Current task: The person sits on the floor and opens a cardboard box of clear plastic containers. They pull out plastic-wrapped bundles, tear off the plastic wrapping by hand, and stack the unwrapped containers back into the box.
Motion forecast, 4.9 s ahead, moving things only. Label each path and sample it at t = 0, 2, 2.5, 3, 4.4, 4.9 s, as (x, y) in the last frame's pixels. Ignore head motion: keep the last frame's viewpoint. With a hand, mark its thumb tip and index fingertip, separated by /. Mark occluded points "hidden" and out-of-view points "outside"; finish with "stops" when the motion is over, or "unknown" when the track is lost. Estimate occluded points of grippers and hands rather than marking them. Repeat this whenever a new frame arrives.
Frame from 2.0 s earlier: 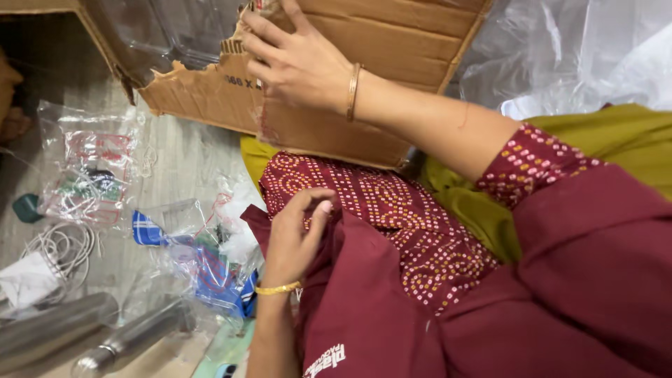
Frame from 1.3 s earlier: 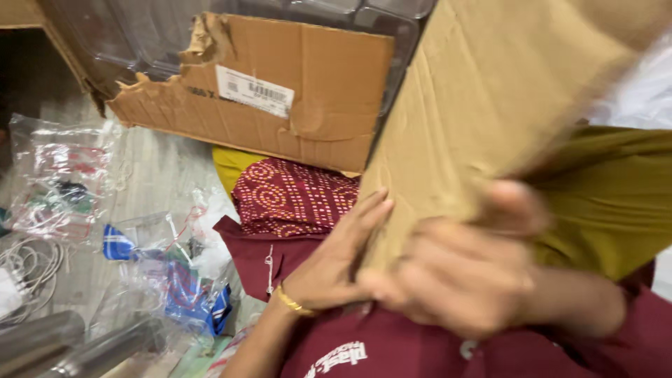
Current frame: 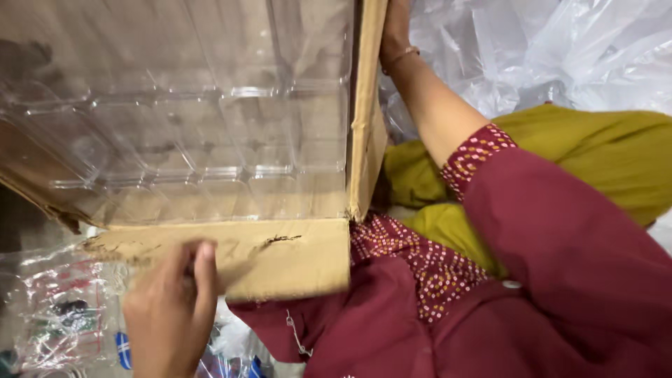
brown cardboard box of clear containers: (200, 126) (241, 162) (258, 130) (257, 133) hidden (235, 132)
left hand: (209, 254)/(205, 253) (90, 277)/(81, 226) (201, 206)/(217, 176) (297, 243)/(318, 218) (55, 230)/(57, 226) (41, 174)/(68, 169)

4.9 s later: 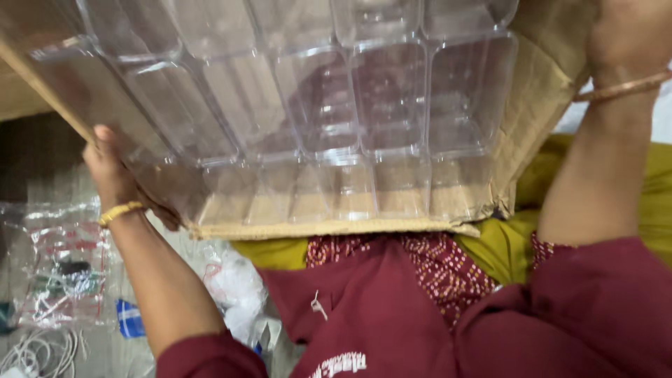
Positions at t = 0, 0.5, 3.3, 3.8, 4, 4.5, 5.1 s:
brown cardboard box of clear containers: (294, 105) (314, 37) (325, 93) (372, 84) (382, 102) (379, 182) (397, 174)
left hand: (95, 123)/(116, 122) (194, 201)/(199, 200) (140, 184)/(136, 176) (146, 155)/(138, 145) (139, 156)/(116, 138) (139, 149)/(101, 130) (173, 150)/(169, 145)
right hand: outside (642, 23)/(667, 10) unknown

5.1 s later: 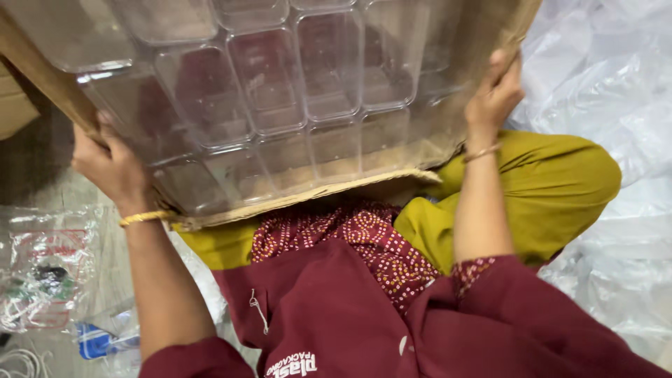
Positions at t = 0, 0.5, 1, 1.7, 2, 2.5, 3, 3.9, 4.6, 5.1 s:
brown cardboard box of clear containers: (284, 94) (290, 102) (280, 124) (278, 136) (278, 136) (278, 136) (278, 136) (287, 121) (294, 110) (292, 108)
left hand: (103, 117)/(102, 115) (104, 122)/(100, 114) (102, 124)/(70, 112) (232, 147)/(197, 121) (231, 147)/(198, 121) (324, 156)/(317, 129) (324, 157)/(319, 130) (345, 180)/(347, 178) (331, 182)/(338, 176) (347, 174)/(354, 168)
right hand: (500, 52)/(510, 37) (509, 45)/(524, 28) (467, 74)/(505, 34) (346, 177)/(342, 159) (372, 190)/(363, 157) (407, 192)/(405, 189) (408, 198)/(413, 198) (392, 203)/(391, 193) (416, 168)/(402, 160) (386, 204)/(387, 205)

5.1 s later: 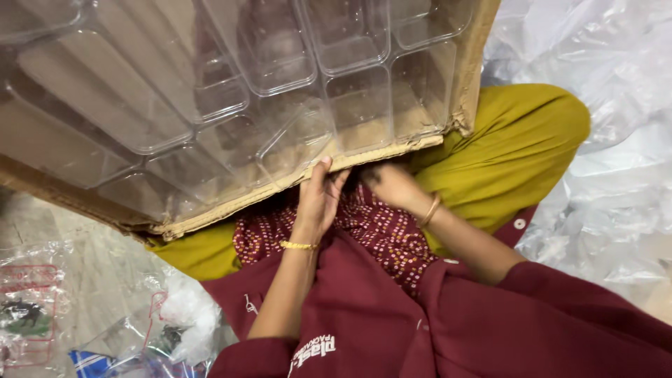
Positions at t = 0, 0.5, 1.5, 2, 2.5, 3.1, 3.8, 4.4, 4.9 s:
brown cardboard box of clear containers: (252, 94) (234, 115) (192, 98) stops
white packet of plastic bags: hidden hidden hidden (541, 77) (541, 77) (553, 122) (300, 174) (275, 180) (296, 206)
left hand: (326, 160)/(333, 152) (337, 173)/(353, 166) (402, 171)/(391, 154) (428, 165)/(430, 146) (355, 205)/(370, 183) (258, 192)/(256, 171) (225, 221)/(220, 208) (229, 219)/(217, 204) (252, 157)/(215, 131)
right hand: (372, 182)/(373, 183) (377, 211)/(359, 185) (594, 63)/(651, 21) (625, 16)/outside unknown

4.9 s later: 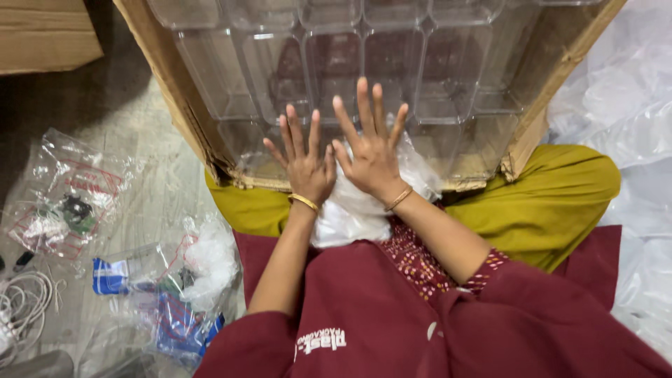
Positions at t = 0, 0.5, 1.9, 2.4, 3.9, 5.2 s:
clear red-printed packet with white bags: (202, 260) (202, 260) (202, 260) (202, 260) (202, 260) (310, 103)
left hand: (331, 145)/(315, 112) (329, 145)/(313, 114) (244, 129)/(209, 87) (246, 148)/(210, 108) (217, 247)/(176, 214) (331, 121)/(309, 81)
right hand: (333, 143)/(334, 100) (341, 146)/(339, 110) (535, 167)/(549, 153) (538, 184)/(548, 173) (602, 38)/(602, 19) (415, 84)/(441, 43)

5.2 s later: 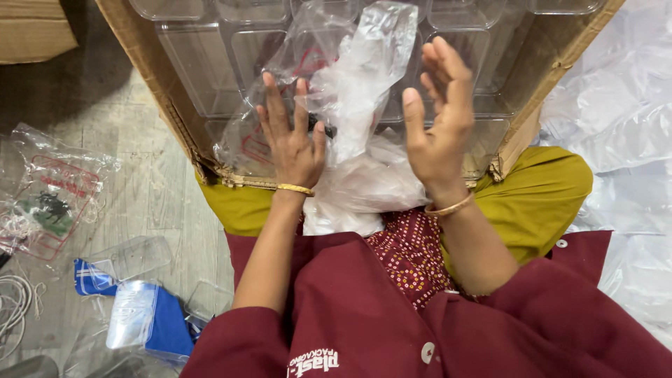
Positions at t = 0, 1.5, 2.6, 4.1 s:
clear red-printed packet with white bags: (299, 105) (292, 142) (324, 124) (324, 124)
thin translucent plastic bag: (373, 58) (400, 95) (413, 174) (440, 99)
clear rectangular plastic container: (457, 63) (457, 63) (457, 63) (448, 86)
left hand: (321, 122)/(298, 81) (307, 154)/(265, 113) (390, 134)/(396, 133) (409, 58)/(416, 29)
right hand: (406, 90)/(433, 48) (448, 85)/(457, 78) (422, 133)/(425, 121) (498, 76)/(494, 37)

